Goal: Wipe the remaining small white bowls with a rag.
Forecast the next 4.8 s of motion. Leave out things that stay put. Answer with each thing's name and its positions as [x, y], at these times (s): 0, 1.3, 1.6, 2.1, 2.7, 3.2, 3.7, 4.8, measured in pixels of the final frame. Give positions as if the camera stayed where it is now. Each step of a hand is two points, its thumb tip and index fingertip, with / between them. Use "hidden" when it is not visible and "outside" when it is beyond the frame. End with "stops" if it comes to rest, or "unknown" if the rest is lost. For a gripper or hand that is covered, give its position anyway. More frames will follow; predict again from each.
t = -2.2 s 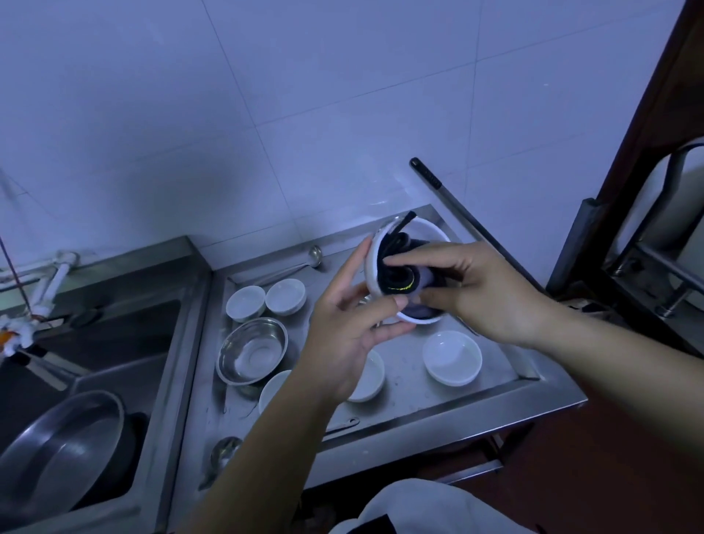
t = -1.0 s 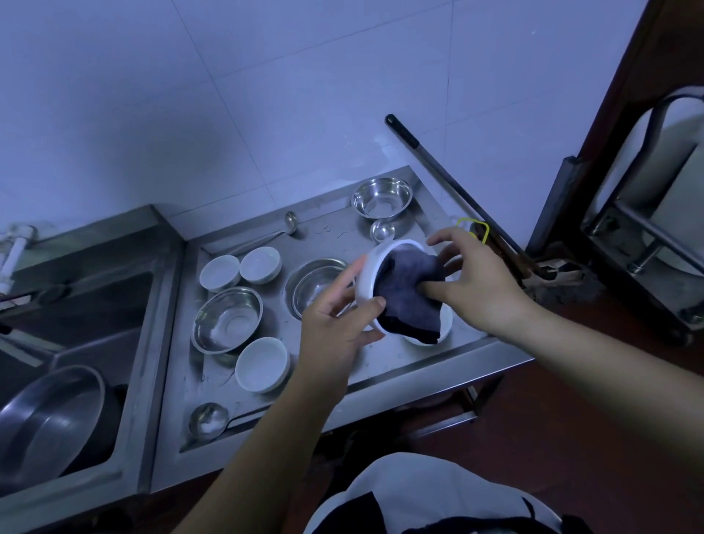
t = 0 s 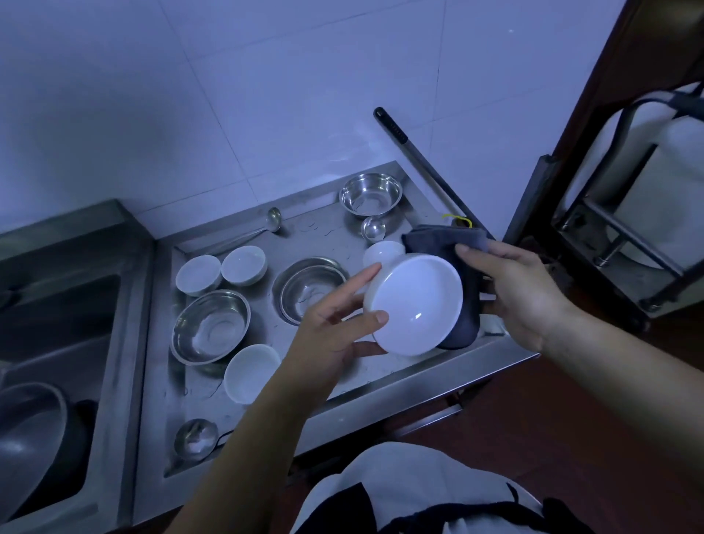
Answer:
small white bowl: [414, 304] [441, 307] [365, 303] [331, 286] [245, 272] [239, 223] [252, 232] [279, 279]
dark grey rag: [456, 270] [479, 316] [418, 292] [353, 276] [308, 226] [260, 255] [254, 271] [275, 271]
left hand: [387, 319]/[382, 271] [350, 285]/[364, 281] [409, 339]/[408, 279] [360, 321]/[372, 281] [217, 256]/[261, 237] [206, 224]/[235, 210] [258, 255]/[263, 220] [265, 274]/[300, 272]
right hand: [456, 252]/[446, 251] [474, 318]/[474, 289] [404, 318]/[406, 299] [354, 303]/[360, 269] [312, 258]/[308, 238] [258, 279]/[254, 262] [254, 283]/[248, 279] [274, 313]/[275, 274]

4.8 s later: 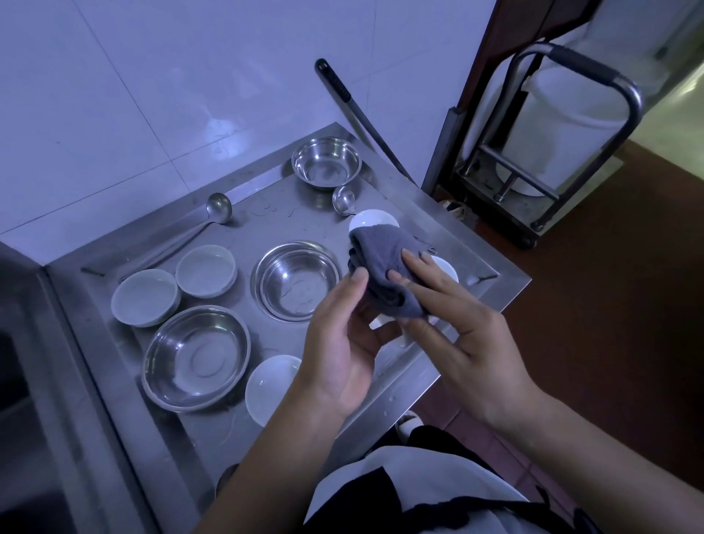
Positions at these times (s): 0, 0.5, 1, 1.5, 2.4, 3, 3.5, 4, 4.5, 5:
small white bowl: [383, 275] [374, 306] [365, 289] [386, 309] [392, 312] [384, 307] [372, 304] [365, 289] [338, 292] [278, 236]
dark grey rag: [387, 266] [388, 308] [418, 284] [421, 295] [434, 302] [432, 336] [404, 337] [374, 320] [374, 309] [436, 335]
left hand: [373, 273]/[399, 261] [351, 277]/[372, 285] [333, 282]/[351, 273] [380, 308]/[386, 275] [348, 325]/[359, 335] [365, 361]/[346, 288] [373, 352]/[358, 284] [359, 338]/[335, 279] [321, 315]/[307, 299] [274, 245]/[276, 245]
right hand: [402, 316]/[391, 270] [409, 357]/[392, 323] [424, 327]/[413, 302] [436, 288]/[414, 287] [424, 301]/[420, 290] [442, 295]/[430, 291] [415, 300]/[408, 303] [364, 317]/[348, 318] [399, 328]/[375, 325] [459, 331]/[449, 316]

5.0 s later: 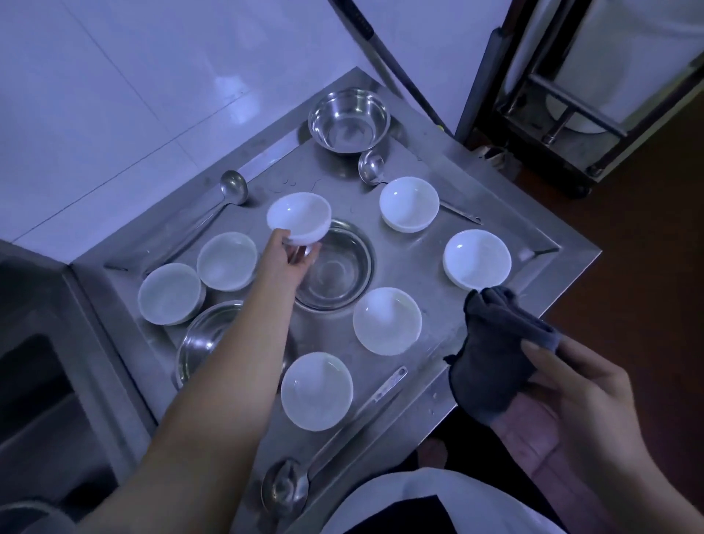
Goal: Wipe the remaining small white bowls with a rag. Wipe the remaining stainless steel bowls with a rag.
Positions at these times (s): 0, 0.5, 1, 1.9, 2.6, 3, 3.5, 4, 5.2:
small white bowl: [299, 218] [276, 204] stops
dark grey rag: [497, 352] [501, 357] [458, 378] [479, 325] [550, 182] [518, 148] [511, 112] [523, 124] [493, 156]
stainless steel bowl: [349, 121] [349, 121] [349, 121] [349, 121] [349, 121] [349, 121] [347, 122] [378, 116] [461, 115]
left hand: [296, 233]/[298, 231] [292, 226]/[285, 228] [441, 398]/[434, 288] [457, 297]/[455, 272] [400, 220]/[383, 221] [356, 163]/[332, 170] [349, 136]/[344, 140] [380, 134]/[355, 121] [490, 166]/[457, 102]
right hand: [527, 348]/[515, 331] [540, 353]/[522, 339] [504, 354]/[471, 342] [513, 297]/[483, 291] [558, 164]/[544, 159] [529, 140]/[517, 134] [525, 94]/[508, 113] [535, 111]/[531, 98] [487, 128]/[461, 140]

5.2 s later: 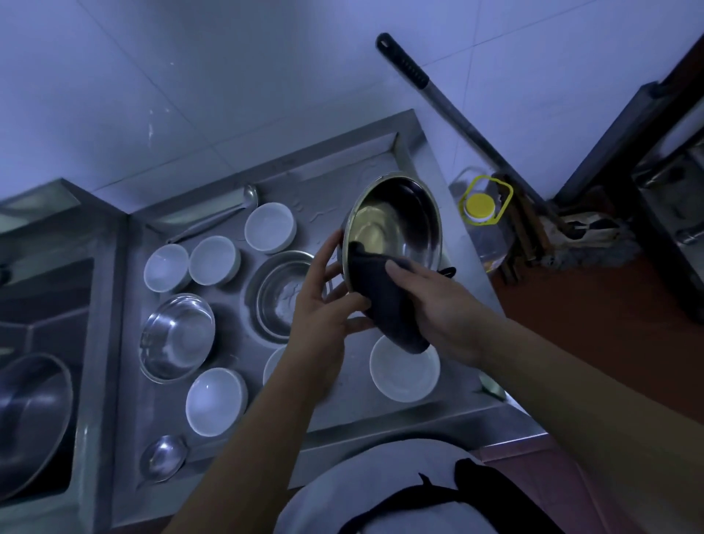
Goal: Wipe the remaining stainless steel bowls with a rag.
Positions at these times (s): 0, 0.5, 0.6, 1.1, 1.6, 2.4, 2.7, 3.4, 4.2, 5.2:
dark grey rag: [385, 295] [368, 267] [367, 289] [402, 242] [302, 344] [105, 340] [77, 424] [186, 429] [134, 341] [94, 248]
stainless steel bowl: [393, 233] [394, 230] [383, 242] [368, 279] [313, 294] [233, 331] [196, 344] [209, 304] [176, 310] [149, 276]
left hand: [369, 306]/[350, 233] [365, 303]/[347, 240] [351, 312]/[338, 248] [332, 337]/[326, 275] [273, 359]/[257, 297] [167, 423]/[119, 337] [16, 417]/[111, 369] [131, 375]/[102, 308] [89, 398]/[71, 326] [67, 374]/[46, 304]
right hand: [385, 267]/[363, 265] [360, 238]/[345, 225] [361, 276]/[343, 268] [401, 278]/[389, 259] [303, 341]/[296, 337] [107, 341]/[83, 312] [75, 446]/[81, 408] [186, 422]/[166, 402] [95, 389]/[115, 336] [129, 285]/[103, 259]

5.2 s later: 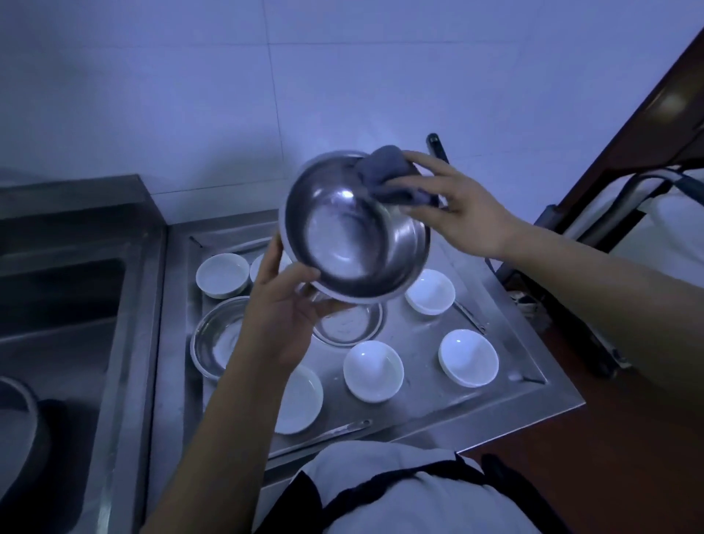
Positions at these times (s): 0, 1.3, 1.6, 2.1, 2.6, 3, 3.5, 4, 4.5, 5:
dark grey rag: [394, 178] [469, 309] [484, 323] [513, 296] [510, 237] [556, 194] [601, 205] [631, 213] [574, 235] [554, 214]
stainless steel bowl: [355, 227] [402, 258] [421, 285] [463, 285] [519, 290] [584, 259] [560, 199] [558, 194] [565, 220] [549, 258]
left hand: [323, 278]/[312, 221] [361, 305]/[357, 252] [405, 293]/[404, 261] [507, 316]/[498, 271] [515, 306]/[516, 260] [568, 245]/[549, 217] [528, 185]/[547, 170] [577, 194]/[507, 179] [564, 244]/[544, 191] [565, 244]/[534, 213]
right hand: [408, 207]/[387, 190] [460, 292]/[469, 276] [479, 316]/[486, 309] [513, 310]/[502, 285] [524, 259]/[499, 235] [577, 202]/[539, 203] [604, 211]/[589, 195] [612, 252]/[618, 213] [580, 206]/[561, 202] [555, 221]/[541, 200]

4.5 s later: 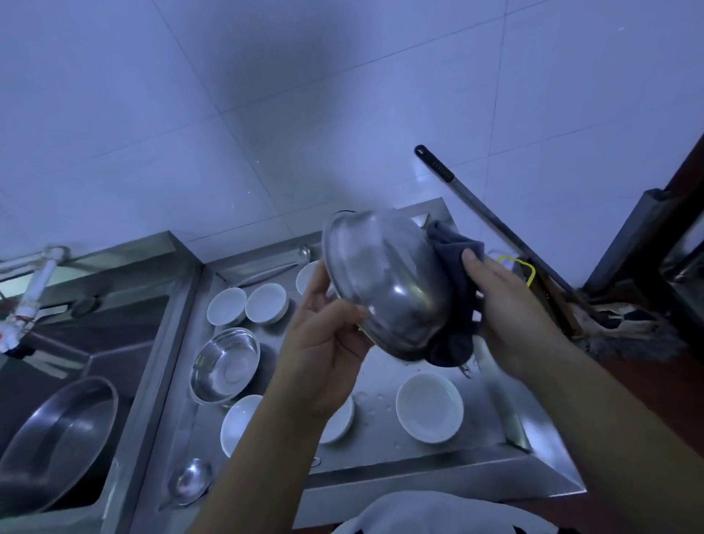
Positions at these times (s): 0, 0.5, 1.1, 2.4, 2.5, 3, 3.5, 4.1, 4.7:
dark grey rag: [454, 288] [396, 271] [393, 280] [457, 298] [461, 293] [474, 308] [466, 378] [480, 360] [464, 314]
stainless steel bowl: [385, 284] [398, 323] [406, 336] [371, 303] [375, 300] [402, 316] [407, 299] [356, 286] [370, 246]
left hand: [368, 318]/[365, 250] [404, 309]/[398, 264] [380, 291]/[406, 284] [315, 287]/[327, 273] [317, 296]/[331, 278] [341, 335]/[364, 337] [372, 350]/[357, 309] [339, 317]/[336, 298] [363, 268]/[358, 261]
right hand: [458, 252]/[438, 246] [397, 280]/[378, 256] [392, 287]/[369, 268] [471, 292]/[456, 280] [473, 303]/[463, 285] [465, 305]/[469, 282] [461, 329]/[462, 320] [481, 346]/[478, 329] [471, 311]/[470, 294]

